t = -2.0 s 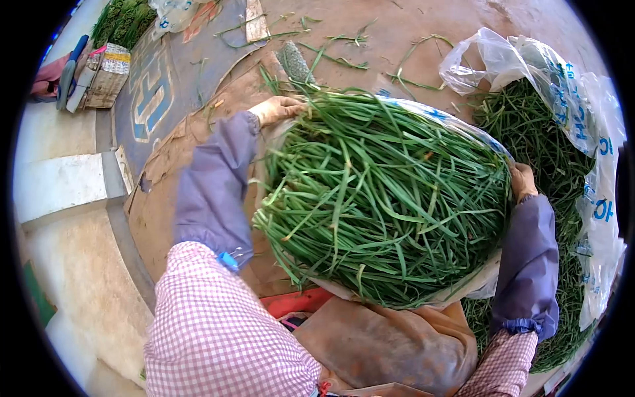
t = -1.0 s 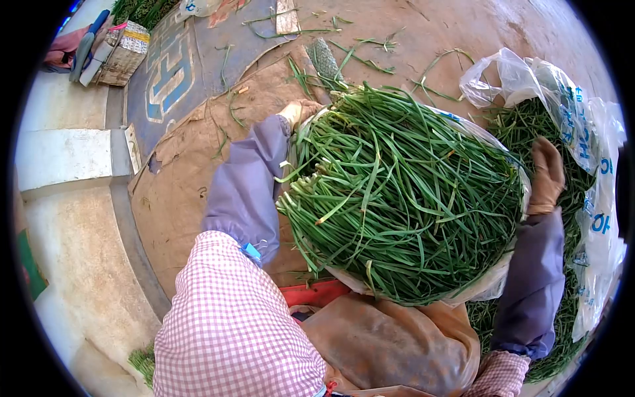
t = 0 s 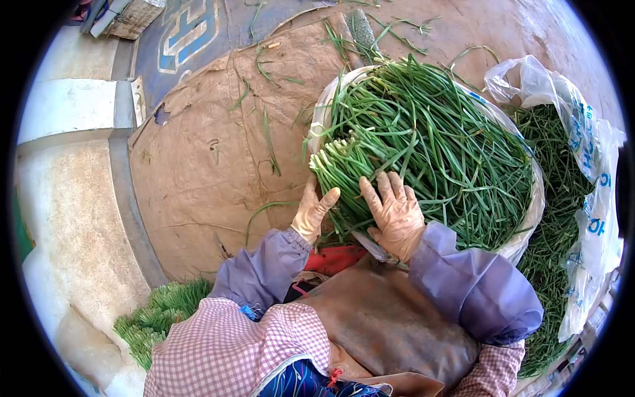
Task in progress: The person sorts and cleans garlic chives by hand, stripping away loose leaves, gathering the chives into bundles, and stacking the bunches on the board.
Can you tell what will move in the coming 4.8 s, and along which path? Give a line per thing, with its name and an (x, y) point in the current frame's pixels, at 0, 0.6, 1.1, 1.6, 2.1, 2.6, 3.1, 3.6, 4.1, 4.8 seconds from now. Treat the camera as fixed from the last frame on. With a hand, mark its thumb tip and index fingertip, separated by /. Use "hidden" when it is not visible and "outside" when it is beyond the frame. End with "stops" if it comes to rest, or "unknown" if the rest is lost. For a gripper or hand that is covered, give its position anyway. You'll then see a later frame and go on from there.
bunch of garlic chives: (365, 187) (364, 192) (416, 205) (396, 212) (427, 236) (471, 258) (527, 334) (501, 387) outside outside
left hand: (338, 191)/(330, 164) (329, 186)/(348, 174) (313, 188)/(303, 168) (402, 237)/(392, 174) (426, 231)/(435, 187) (446, 256)/(456, 201) (411, 210)/(426, 183) (458, 249)/(471, 238) outside/(473, 392) outside
right hand: (374, 230)/(367, 179) (362, 213)/(379, 157) (405, 230)/(438, 168) (404, 231)/(421, 183) (398, 263)/(443, 155) (483, 233)/(496, 208) unknown

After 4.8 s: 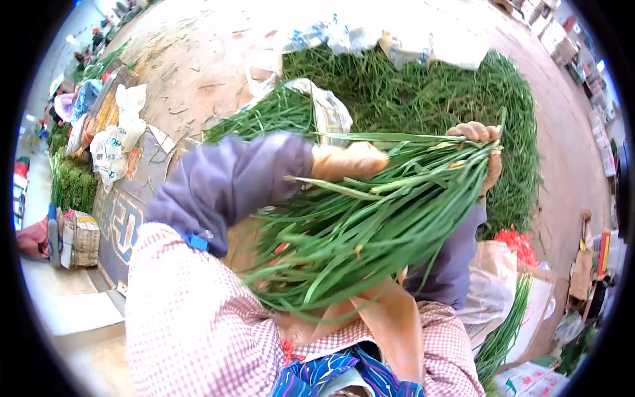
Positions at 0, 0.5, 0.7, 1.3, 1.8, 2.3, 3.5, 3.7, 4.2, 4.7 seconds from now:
bunch of garlic chives: (382, 213) (395, 229) (402, 233) (402, 210) (347, 219) (372, 198) (333, 164) (332, 168) (327, 170) (334, 180)
left hand: (384, 165)/(390, 165) (365, 164)/(383, 118) (437, 191)/(439, 182) (405, 198)/(404, 198) (378, 185)/(376, 198) (404, 163)/(397, 182) (281, 216)/(288, 194) (280, 220)/(288, 201) (283, 227)/(292, 207) (277, 233)/(286, 217)
right hand: (499, 159)/(500, 136) (495, 191)/(493, 169) (501, 194)/(497, 165) (436, 199)/(421, 195) (383, 188)/(363, 190) (400, 171)/(392, 170) (386, 147)/(391, 143) (448, 130)/(447, 131) (354, 168)/(359, 154) (468, 165)/(477, 158)

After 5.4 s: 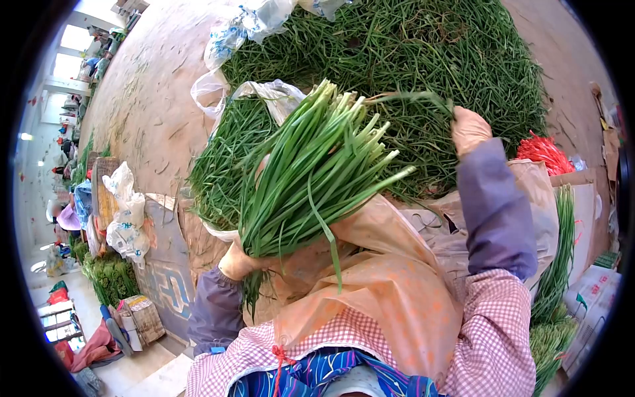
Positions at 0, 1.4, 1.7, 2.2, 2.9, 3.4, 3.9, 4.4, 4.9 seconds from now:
bunch of garlic chives: (310, 179) (322, 184) (319, 193) (327, 198) (342, 216) (352, 217) (352, 229) (345, 209) (336, 205)
left hand: (282, 259)/(284, 235) (283, 252)/(281, 228) (283, 249)/(282, 223) (280, 252)/(281, 207) (276, 252)/(287, 204) (282, 254)/(294, 217) (274, 261)/(304, 228) (291, 259)/(289, 216) (301, 263)/(287, 222)
right hand: (452, 119)/(453, 117) (431, 85)/(433, 74) (337, 149)/(331, 119) (409, 94)/(421, 79) (394, 100)/(387, 114) (394, 149)/(388, 148) (379, 199)/(371, 177) (454, 98)/(449, 102) (372, 206)/(392, 189)

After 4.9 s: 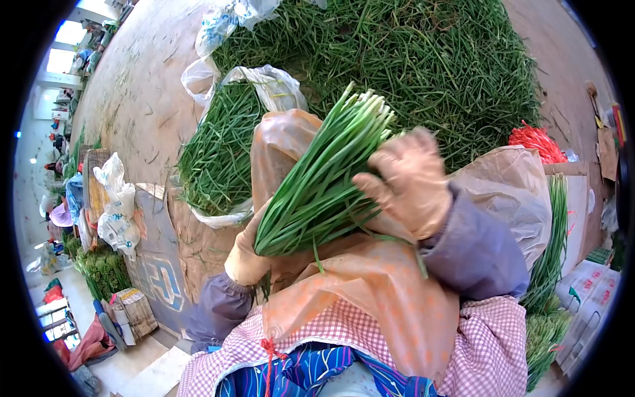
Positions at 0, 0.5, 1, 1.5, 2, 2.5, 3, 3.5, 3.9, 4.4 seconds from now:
left hand: (287, 244)/(273, 201) (283, 257)/(273, 217) (280, 265)/(276, 217) unknown
right hand: (358, 180)/(379, 163) (395, 150)/(399, 152) (370, 110)/(357, 99) (395, 103)/(391, 115) (364, 121)/(358, 126) (422, 89)/(414, 91) (380, 132)/(385, 135) (429, 114)/(418, 110) (394, 136)/(396, 137) (385, 138)/(376, 120)

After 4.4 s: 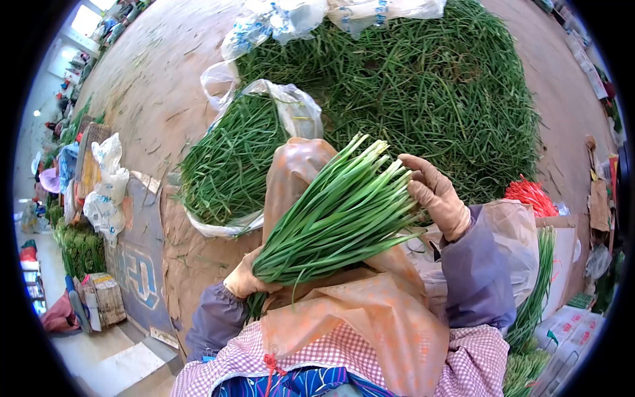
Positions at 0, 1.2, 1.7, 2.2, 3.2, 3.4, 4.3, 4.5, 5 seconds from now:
bunch of garlic chives: (332, 218) (315, 188) (304, 183) (302, 184) (296, 186) (295, 187) (314, 192) (321, 194) (323, 202)
left hand: (282, 288)/(287, 247) (264, 279)/(285, 254) (257, 275)/(283, 248) unknown
right hand: (411, 184)/(402, 165) (430, 164)/(429, 151) (374, 205)/(369, 200) (369, 191)/(366, 174) (367, 186)/(360, 158) (402, 167)/(396, 153) (373, 181)/(372, 166) (382, 175)/(380, 161) (421, 161)/(413, 139)

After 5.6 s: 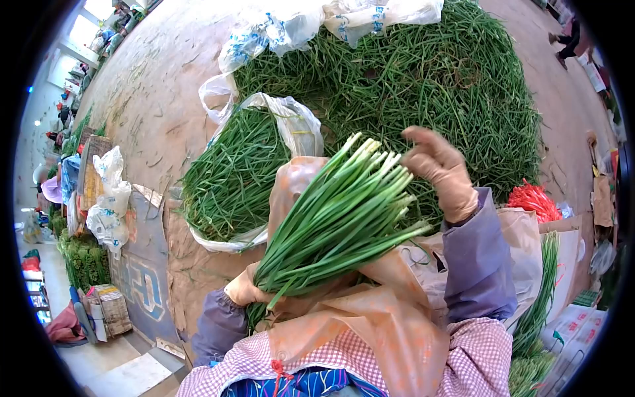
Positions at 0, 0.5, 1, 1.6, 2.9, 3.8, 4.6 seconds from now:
bunch of garlic chives: (332, 223) (334, 227) (336, 228) (336, 237) (363, 253) (384, 268) (377, 262)
left hand: (283, 302)/(293, 268) (287, 301)/(293, 270) (289, 300)/(295, 268) (291, 301)/(295, 272) (287, 307)/(294, 269) (391, 262)/(398, 225) (369, 241)/(385, 226)
right hand: (414, 151)/(406, 138) (434, 131)/(422, 146) (390, 154)/(386, 164) (386, 174)/(383, 182) (409, 176)/(374, 171) (472, 199)/(455, 196) (522, 190)/(515, 189)

